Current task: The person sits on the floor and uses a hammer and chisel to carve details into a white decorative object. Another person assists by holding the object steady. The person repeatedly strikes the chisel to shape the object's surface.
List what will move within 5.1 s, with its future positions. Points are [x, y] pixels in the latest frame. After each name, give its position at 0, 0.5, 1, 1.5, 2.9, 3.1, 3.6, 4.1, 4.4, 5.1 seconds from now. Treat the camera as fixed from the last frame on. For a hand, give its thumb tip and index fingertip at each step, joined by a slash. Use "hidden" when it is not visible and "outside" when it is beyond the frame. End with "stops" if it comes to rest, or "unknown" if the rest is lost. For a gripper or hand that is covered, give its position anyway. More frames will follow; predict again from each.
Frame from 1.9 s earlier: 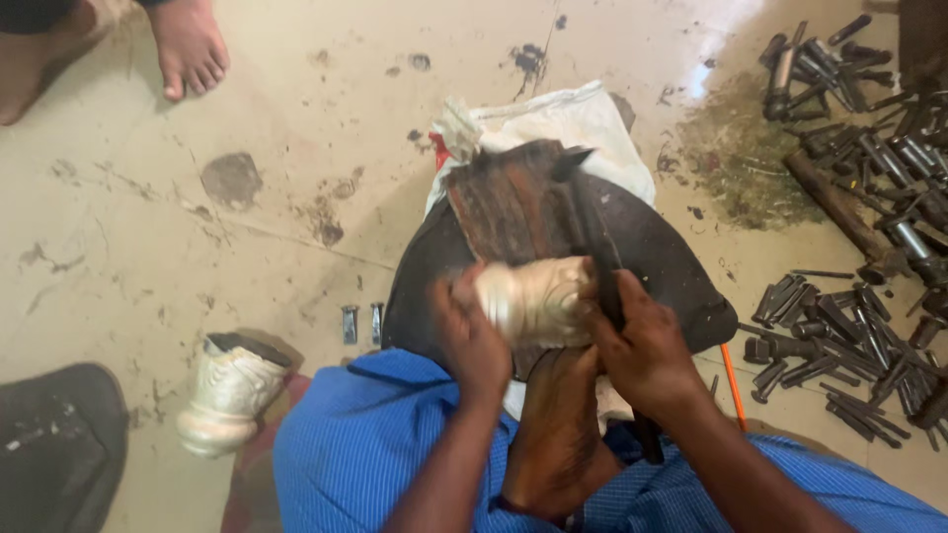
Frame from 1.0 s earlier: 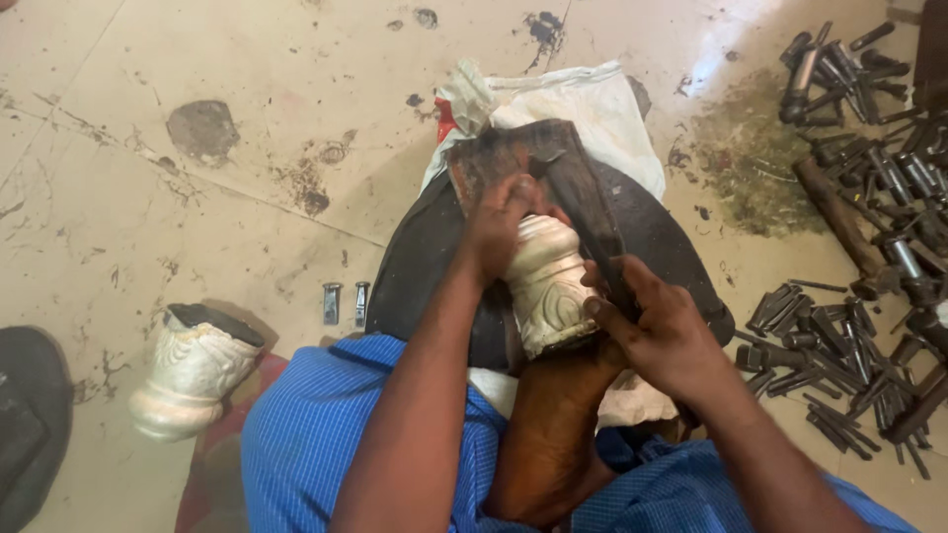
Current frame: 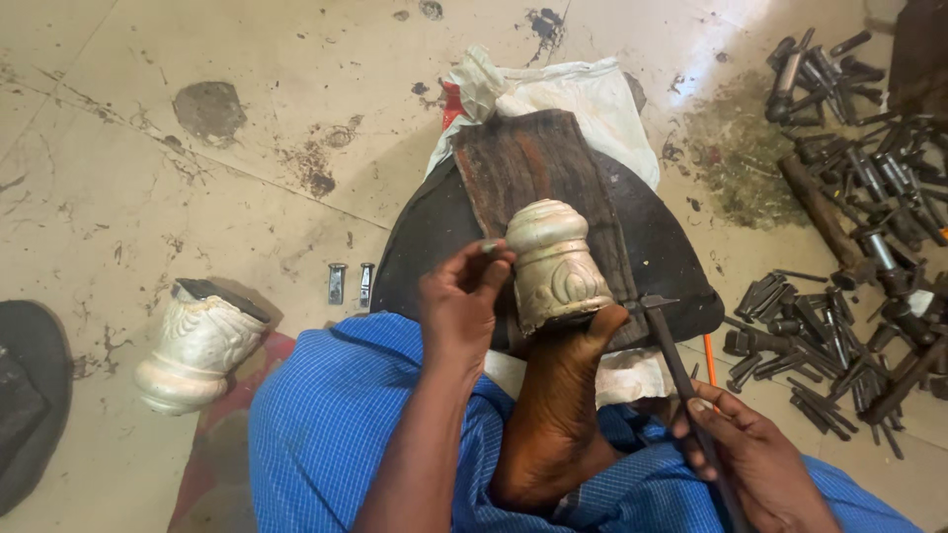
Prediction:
dark-handled hammer: [684, 392] [784, 331] [875, 387] [944, 390] outside [947, 273] [923, 359] outside [905, 220] [875, 302]
small steel chisel: [489, 249] [592, 258] [647, 317] [679, 355] [753, 373] [768, 364] [770, 341] [780, 314] [775, 306] [759, 306]
left hand: [506, 261]/[505, 243] [595, 264]/[597, 246] [648, 326]/[656, 309] [699, 368]/[691, 351] [773, 379]/[755, 355] [779, 370]/[769, 344] [784, 346]/[774, 329] [797, 318]/[789, 302] [786, 308]/[780, 295] [781, 308]/[774, 295]
right hand: [694, 406]/[674, 392] [816, 432]/[823, 367] [915, 530]/[927, 437] outside outside outside outside outside outside outside

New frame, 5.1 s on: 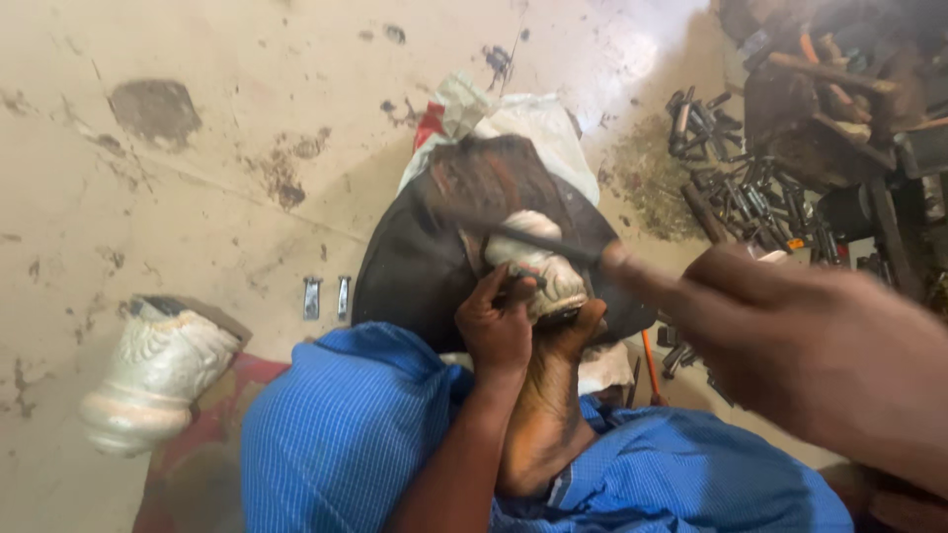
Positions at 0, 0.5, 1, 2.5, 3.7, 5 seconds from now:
dark-handled hammer: [541, 243] [555, 259] [552, 269] [560, 291] [544, 359] [613, 275]
small steel chisel: [515, 277] [505, 273] [482, 270] [481, 284] [464, 311] [492, 277]
left hand: [533, 278]/[528, 266] [522, 274]/[509, 263] [505, 268]/[499, 254] [505, 282]/[494, 279] [489, 304]/[478, 293] [501, 282]/[499, 268]
right hand: [700, 346]/[604, 265] [702, 355]/[630, 285] [680, 354]/[610, 288] [679, 384]/[615, 316] [654, 457]/[613, 399] [691, 363]/[677, 297]

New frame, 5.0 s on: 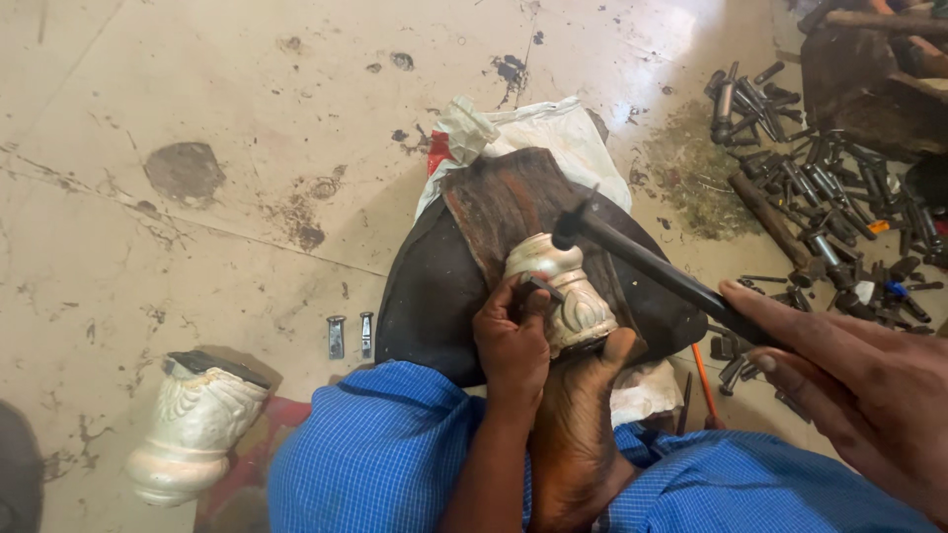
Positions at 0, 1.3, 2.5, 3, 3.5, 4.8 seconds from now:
dark-handled hammer: [667, 275] [651, 334] [686, 420] hidden hidden [698, 348]
small steel chisel: [539, 286] [575, 334] [511, 325] [534, 337] [506, 318] [549, 309]
left hand: [549, 290]/[545, 276] [601, 332]/[594, 318] [533, 327]/[523, 310] [549, 337]/[548, 330] [518, 327]/[516, 316] [564, 324]/[543, 319]
right hand: [762, 366]/[741, 294] [829, 413]/[731, 349] [704, 463]/[694, 439] unknown

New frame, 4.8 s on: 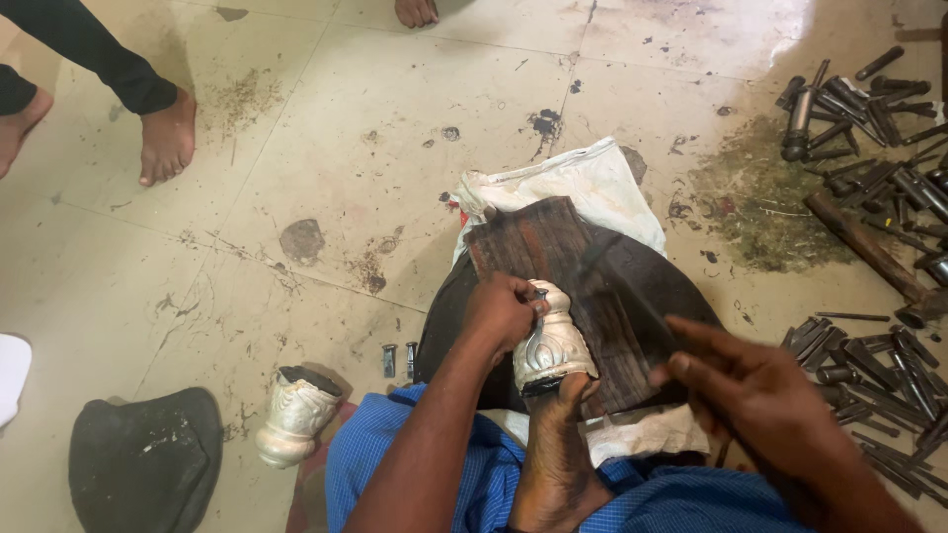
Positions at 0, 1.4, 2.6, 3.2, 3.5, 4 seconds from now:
dark-handled hammer: [652, 326] [699, 354] [719, 389] [704, 392] [706, 388] [722, 428]
small steel chisel: [536, 296] [562, 312] [583, 336] [575, 333] [573, 336] [574, 316]
left hand: [546, 307]/[534, 304] [569, 321]/[558, 319] [587, 338]/[583, 325] [578, 339]/[574, 326] [577, 341]/[575, 326] [575, 330]/[567, 320]
right hand: [683, 364]/[674, 325] [704, 358]/[694, 320] [740, 412]/[727, 367] [714, 427]/[704, 381] [717, 439]/[707, 387] [714, 450]/[724, 391]

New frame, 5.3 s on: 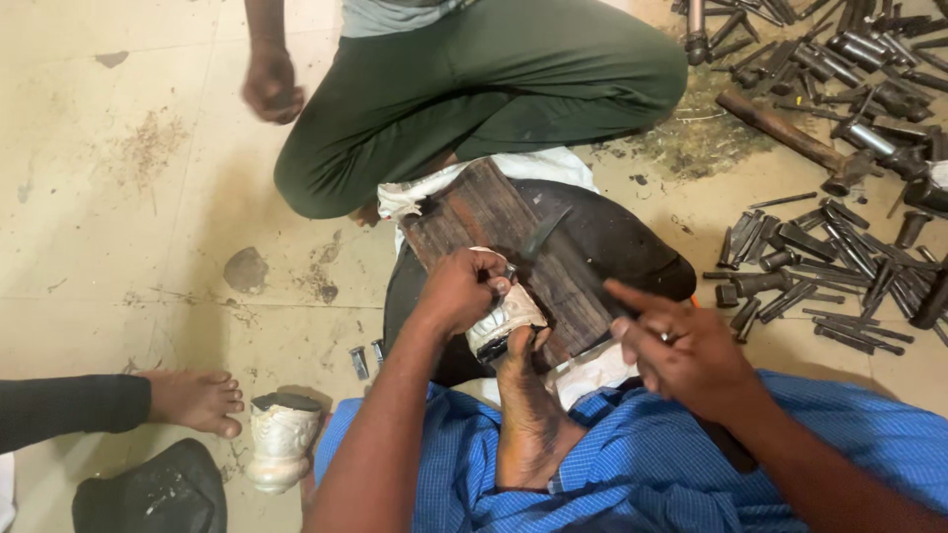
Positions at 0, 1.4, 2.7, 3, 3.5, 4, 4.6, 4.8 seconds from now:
dark-handled hammer: [615, 308] [649, 343] [644, 338] [626, 345] [660, 316] [649, 310] [660, 310] [645, 337]
small steel chisel: [507, 274] [528, 270] [545, 274] [542, 272] [497, 193] [539, 231] [496, 226] [415, 245]
left hand: [504, 286]/[504, 278] [521, 279]/[524, 262] [533, 270]/[547, 259] [538, 265]/[542, 257] [504, 209]/[504, 198] [537, 247]/[527, 243] [523, 233]/[528, 219] [432, 249]/[432, 241]
right hand: [621, 331]/[610, 280] [635, 359]/[637, 312] [631, 377]/[639, 334] [635, 374]/[642, 331] [657, 356]/[668, 315] [650, 331]/[651, 289] [662, 334]/[660, 299] [657, 344]/[653, 318]

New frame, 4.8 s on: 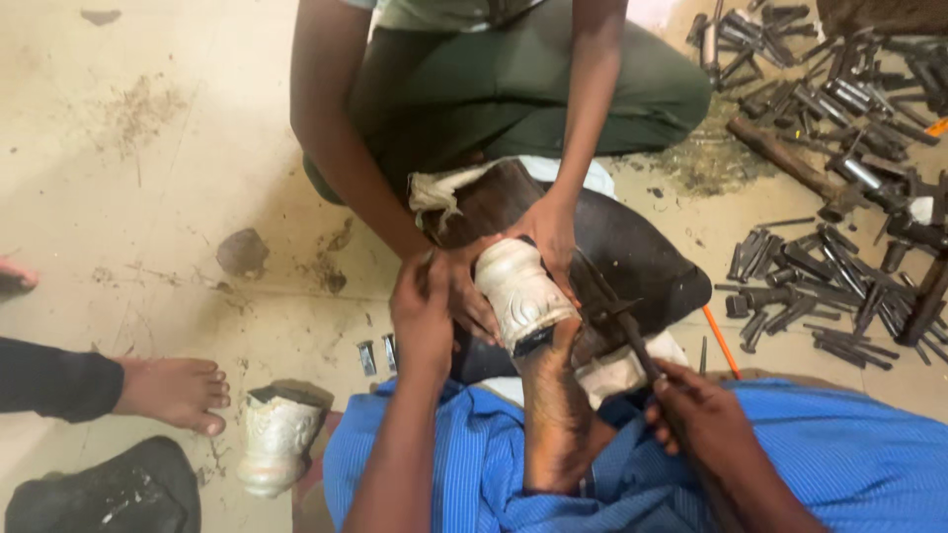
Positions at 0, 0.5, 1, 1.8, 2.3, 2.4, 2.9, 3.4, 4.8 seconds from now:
dark-handled hammer: [649, 370] [630, 362] [681, 439] [637, 380] [648, 386] [648, 386] [648, 386] [648, 386] [646, 356]
small steel chisel: [427, 262] [482, 356] [489, 352] hidden hidden hidden hidden [364, 366] [364, 366]
left hand: [442, 267]/[440, 258] [489, 362]/[495, 352] [495, 358]/[503, 352] [386, 334]/[366, 326] [550, 330]/[560, 325] [554, 322]/[563, 317] [562, 314]/[567, 304] [572, 318]/[575, 304] [505, 283]/[510, 269]
right hand: [662, 379]/[656, 351] [518, 351]/[561, 282] [535, 342]/[569, 284] [660, 399]/[661, 376] [716, 369]/[715, 352] [789, 336]/[790, 316] [783, 257]/[785, 212] [807, 253]/[808, 223] [655, 375]/[648, 356]

